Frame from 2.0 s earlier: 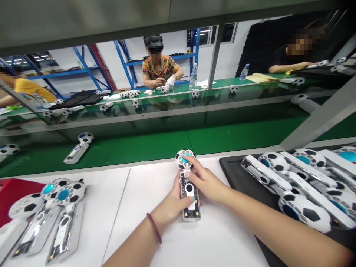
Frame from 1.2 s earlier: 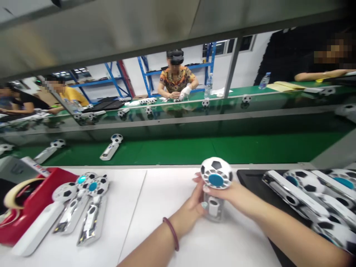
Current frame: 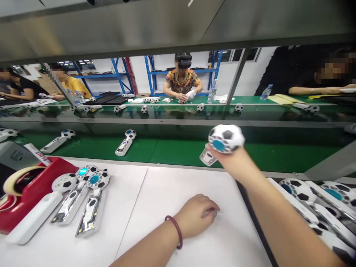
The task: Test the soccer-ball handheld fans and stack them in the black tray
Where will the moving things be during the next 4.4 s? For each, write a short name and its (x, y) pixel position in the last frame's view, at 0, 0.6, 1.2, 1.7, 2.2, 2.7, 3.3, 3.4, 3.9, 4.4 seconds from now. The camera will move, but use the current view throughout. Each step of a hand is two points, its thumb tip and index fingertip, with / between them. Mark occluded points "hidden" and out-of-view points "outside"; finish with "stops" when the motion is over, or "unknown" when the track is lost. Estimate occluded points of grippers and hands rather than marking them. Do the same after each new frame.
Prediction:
soccer-ball handheld fan: (126, 142) (126, 142) (126, 142) (126, 142) (159, 141) (231, 157) (219, 163) stops
left hand: (211, 214)/(222, 213) (211, 215)/(221, 212) (212, 214)/(222, 213) (158, 157)/(160, 153) (154, 143)/(152, 144) (189, 180)/(183, 165) (193, 178)/(188, 162) (194, 179)/(188, 161) (195, 179)/(191, 163) (194, 178)/(191, 164)

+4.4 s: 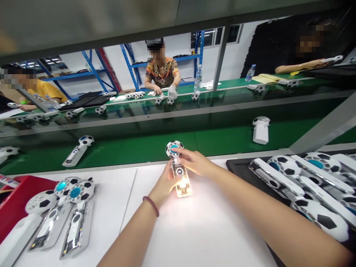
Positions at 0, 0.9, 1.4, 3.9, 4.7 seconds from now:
soccer-ball handheld fan: (179, 168) (182, 168) (182, 168) (203, 135) (244, 132)
soccer-ball handheld fan: (78, 151) (78, 151) (78, 151) (78, 151) (126, 147)
left hand: (184, 173)/(180, 158) (184, 177)/(177, 156) (184, 177)/(177, 157) (179, 169)/(183, 168) (135, 142)/(134, 142)
right hand: (180, 160)/(171, 151) (181, 160)/(171, 150) (181, 159)/(172, 150) (204, 135)/(206, 136) (196, 145)/(193, 140)

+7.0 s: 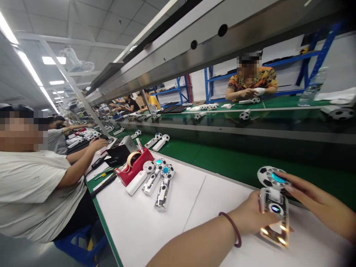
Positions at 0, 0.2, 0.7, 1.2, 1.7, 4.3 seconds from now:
soccer-ball handheld fan: (274, 204) (274, 200) (283, 202) (283, 202) (286, 203) (333, 173)
left hand: (288, 222)/(274, 198) (290, 217)/(272, 196) (286, 213)/(273, 196) (287, 212)/(275, 197) (296, 222)/(278, 195) (262, 201)/(272, 201)
right hand: (283, 185)/(273, 172) (284, 184)/(272, 171) (285, 184)/(273, 170) (285, 183)/(273, 170) (285, 183)/(273, 170) (313, 173)/(324, 178)

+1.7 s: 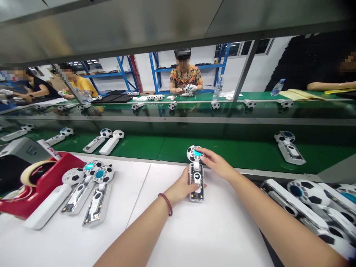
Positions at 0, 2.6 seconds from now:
soccer-ball handheld fan: (196, 174) (220, 144)
left hand: (203, 183)/(197, 167) (189, 175)/(195, 173)
right hand: (200, 157)/(194, 149) (213, 146)/(218, 148)

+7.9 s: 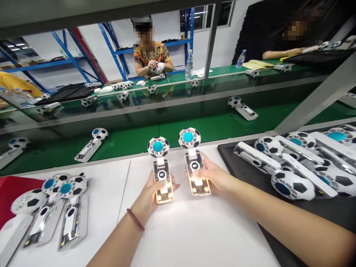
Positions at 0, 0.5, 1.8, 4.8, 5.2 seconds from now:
soccer-ball handheld fan: (161, 170) (163, 171) (166, 171) (123, 122) (135, 113)
soccer-ball handheld fan: (194, 162) (196, 161) (195, 160) (219, 107) (219, 107)
soccer-ball handheld fan: (91, 145) (91, 145) (91, 145) (91, 145) (160, 133)
left hand: (167, 180)/(167, 170) (168, 181)/(169, 171) (173, 186)/(167, 167) (124, 134)/(111, 126) (163, 143)/(157, 132)
right hand: (193, 173)/(190, 157) (194, 171)/(192, 158) (195, 176)/(192, 155) (204, 115)/(213, 103) (186, 129)/(187, 116)

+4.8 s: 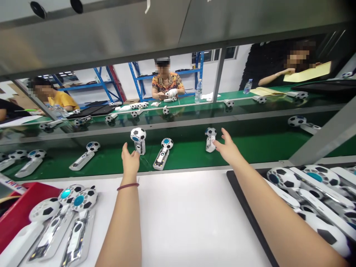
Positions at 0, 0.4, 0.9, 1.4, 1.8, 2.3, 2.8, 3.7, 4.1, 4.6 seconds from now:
soccer-ball handheld fan: (139, 140) (149, 133) (149, 133) (149, 133) (149, 133) (149, 133) (149, 133) hidden hidden hidden
soccer-ball handheld fan: (163, 154) (169, 151) (198, 141) (206, 155) (198, 162) (215, 176) (220, 176) (203, 166) (205, 167) (208, 170)
left hand: (137, 151)/(127, 143) (172, 163)/(167, 152) (201, 165)/(200, 144) (207, 164)/(201, 144) (211, 178)/(198, 146) (224, 198)/(208, 156) (222, 196)/(215, 162) (220, 187)/(201, 147) (220, 191)/(201, 147) (217, 196)/(206, 152)
right hand: (213, 140)/(222, 129) (195, 153)/(196, 140) (204, 140)/(210, 113) (209, 141)/(202, 123) (200, 152)/(192, 129) (225, 127)/(214, 134) (245, 119)/(223, 138) (192, 152)/(185, 149) (193, 152)/(185, 148) (197, 158)/(186, 151)

